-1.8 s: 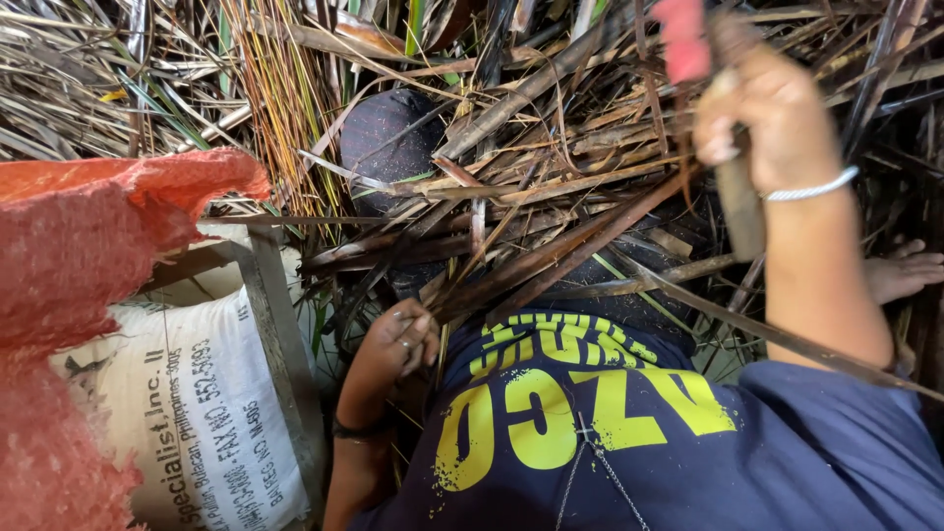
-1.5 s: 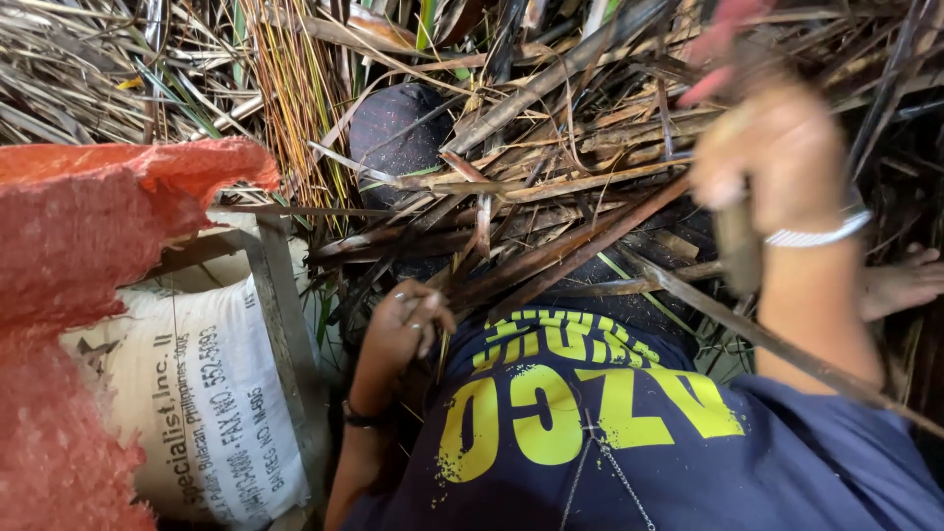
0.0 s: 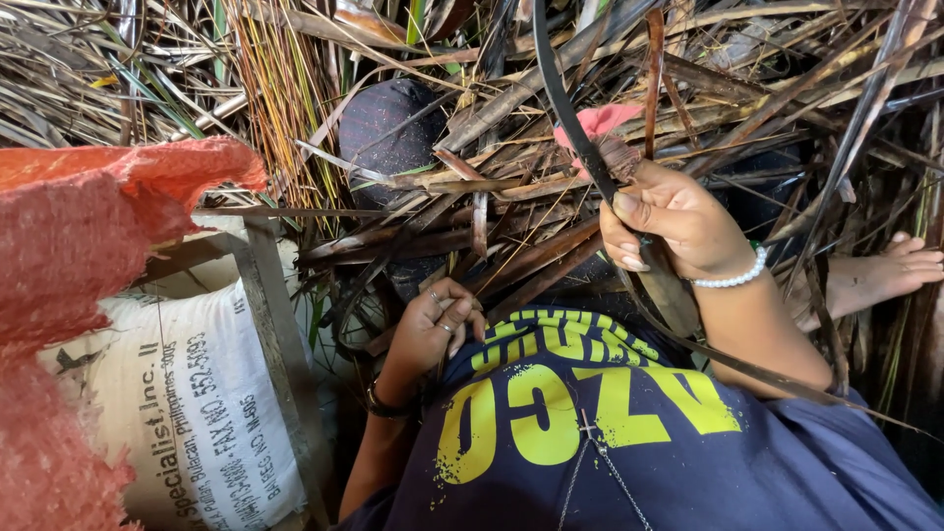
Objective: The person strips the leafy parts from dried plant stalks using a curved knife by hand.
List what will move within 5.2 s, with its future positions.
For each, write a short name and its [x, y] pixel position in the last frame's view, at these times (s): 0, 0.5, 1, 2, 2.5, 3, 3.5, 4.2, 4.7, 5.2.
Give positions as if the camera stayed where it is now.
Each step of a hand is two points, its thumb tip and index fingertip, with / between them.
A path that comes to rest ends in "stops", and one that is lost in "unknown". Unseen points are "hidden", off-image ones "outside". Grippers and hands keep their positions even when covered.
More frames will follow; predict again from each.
curved knife with wooden handle: [606, 180] [623, 168] [635, 158] [635, 158] [667, 144] [664, 144] [632, 166] [629, 149] [876, 71] [546, 234]
thin dried stalk: [534, 239] [543, 238] [548, 235] [548, 237] [560, 229] [560, 229] [549, 236] [547, 232] [565, 232] [431, 290]
left hand: [467, 301]/[475, 305] [459, 303]/[461, 301] [452, 304]/[464, 310] [449, 307]/[456, 307] [436, 313]/[444, 322] [433, 312]/[442, 322] [445, 312]/[454, 324] [445, 318]/[453, 339] [204, 280]/[224, 203] outside
right hand: [618, 200]/[584, 167] [631, 176]/[640, 195] [645, 180]/[615, 137] [644, 171]/[631, 177] [666, 159]/[641, 110] [671, 170]/[635, 152] [644, 185]/[637, 190] [641, 168]/[667, 190] [890, 37]/[834, 123] [574, 256]/[509, 253]

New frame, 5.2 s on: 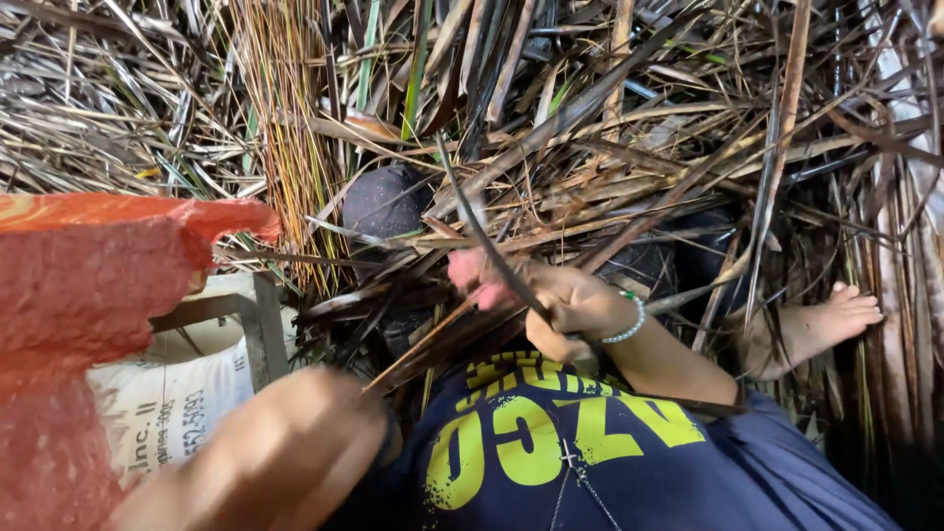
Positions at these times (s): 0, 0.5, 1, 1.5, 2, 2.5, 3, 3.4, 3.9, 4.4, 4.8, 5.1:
curved knife with wooden handle: [524, 292] [658, 188] [563, 267] [557, 277] [543, 294] [543, 295] [533, 303] [587, 255] [608, 230] [631, 227] [615, 247] [605, 228]
thin dried stalk: [428, 339] [506, 281] [566, 236] [552, 256] [547, 280] [551, 260] [545, 271] [545, 247] [547, 255] [551, 258] [519, 269] [60, 466]
left hand: [17, 128]/[80, 81] [324, 333]/[388, 327] [549, 283]/[551, 261] [519, 316]/[514, 321] [524, 315]/[519, 340] [523, 312]/[525, 335] [518, 309]/[522, 317] [504, 306]/[514, 321] [502, 313]/[514, 334] [505, 320]/[513, 332] [490, 317]/[496, 318] outside
right hand: [548, 309]/[494, 309] [670, 183]/[666, 180] [573, 279]/[548, 244] [589, 285]/[561, 248] [566, 311]/[542, 311] [564, 312]/[533, 279] [551, 310]/[545, 311] [604, 285]/[603, 284] [610, 252]/[602, 247] [622, 244]/[595, 209] [610, 246]/[600, 219] [610, 223]/[605, 221]

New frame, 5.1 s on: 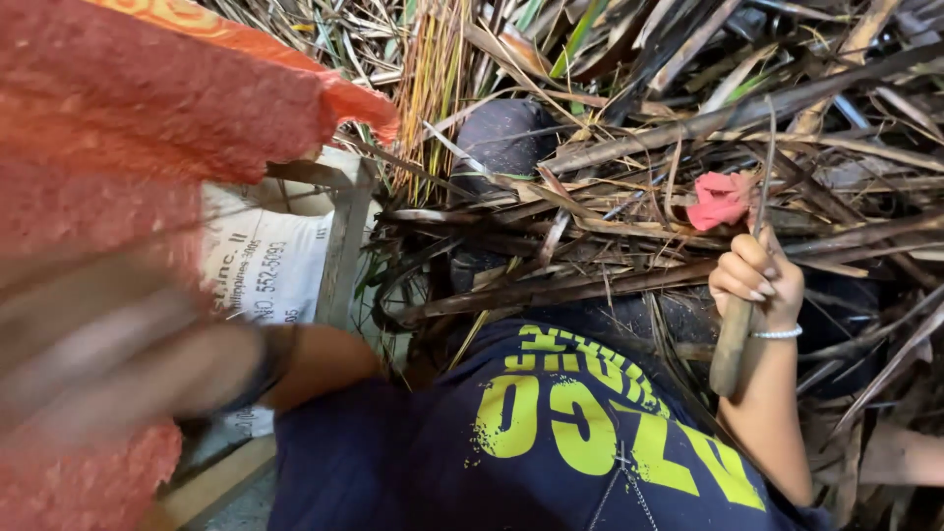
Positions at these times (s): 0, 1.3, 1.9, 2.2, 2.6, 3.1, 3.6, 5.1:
curved knife with wooden handle: [755, 236] [760, 240] [738, 218] [671, 222] [655, 290] [671, 265] [669, 257] [788, 200]
long brown leafy stalk: hidden [717, 12] [720, 42] [923, 139] [908, 282] [890, 261] [875, 273] [812, 138]
left hand: [98, 269]/[89, 261] [706, 50]/[696, 34] [631, 126]/[638, 129] [656, 220]/[655, 242] [635, 291]/[622, 295] [629, 239]/[639, 253] [632, 238]/[631, 260] [624, 229]/[650, 207]
right hand: [763, 233]/[761, 228] [767, 236]/[780, 269] [743, 243]/[733, 177] [682, 242]/[656, 245] [701, 291]/[680, 322] [691, 293]/[662, 281] [680, 291]/[646, 284] [792, 204]/[784, 180]

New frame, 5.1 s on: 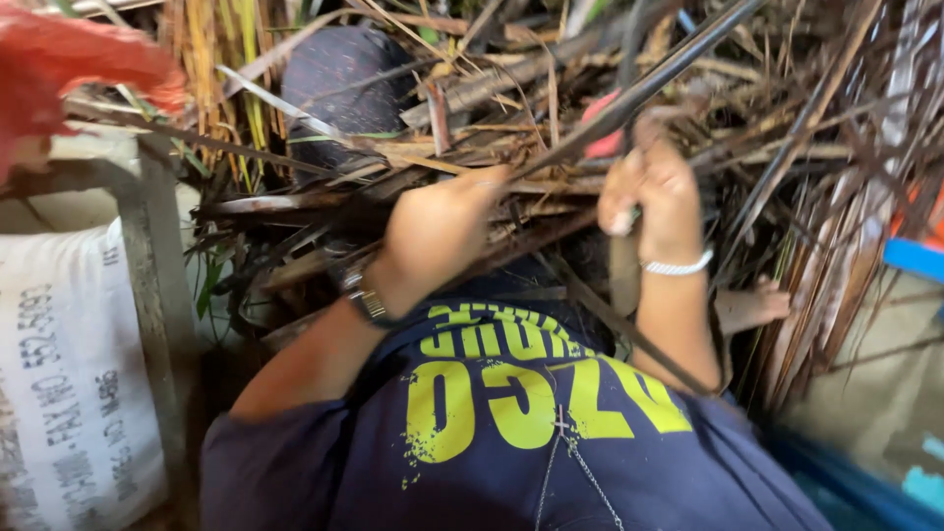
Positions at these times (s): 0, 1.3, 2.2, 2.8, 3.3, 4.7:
curved knife with wooden handle: [627, 155] [678, 180] [538, 232] [541, 240] [531, 263] [595, 204]
long brown leafy stalk: [642, 91] [683, 167] [648, 141] [663, 149] [671, 178] [636, 154]
left hand: [483, 206]/[504, 178] [525, 257]/[523, 222] [515, 256]/[506, 231] [510, 249]/[514, 258] [515, 264]/[513, 295] [439, 294]/[433, 308]
right hand: [631, 158]/[622, 135] [669, 175]/[668, 200] [552, 257]/[526, 223] [552, 257]/[541, 245] [553, 287]/[531, 280] [584, 243]/[581, 209]

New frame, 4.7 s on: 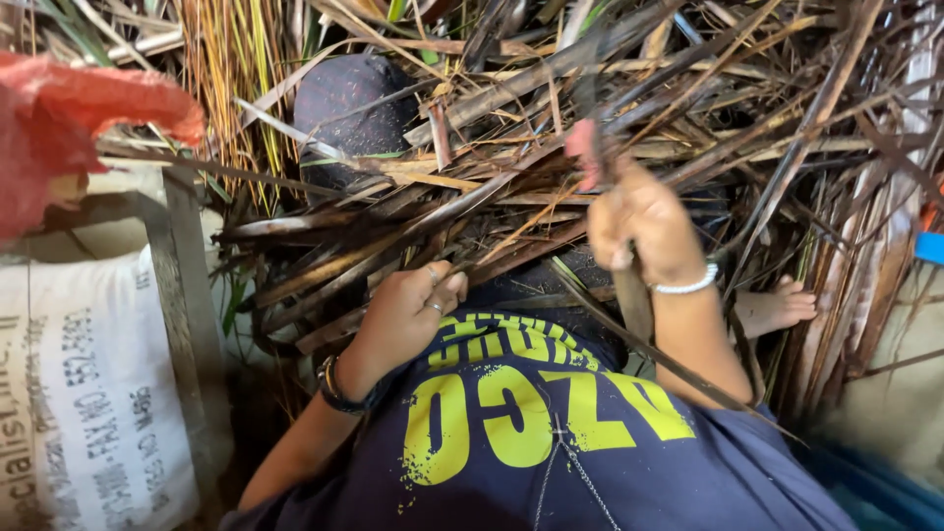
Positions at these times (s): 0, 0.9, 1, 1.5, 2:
curved knife with wooden handle: [611, 184] [595, 186] [601, 192] [619, 201] [725, 139]
long brown leafy stalk: [649, 133] [747, 147] [735, 155] [663, 153] [650, 146]
left hand: [462, 282]/[456, 296] [575, 235]/[571, 195] [563, 232]/[564, 219] [484, 240]/[503, 220] [489, 254]/[496, 221]
right hand: [602, 225]/[596, 190] [618, 213]/[590, 196] [616, 217]/[589, 192] [600, 228]/[583, 218] [716, 158]/[729, 160]

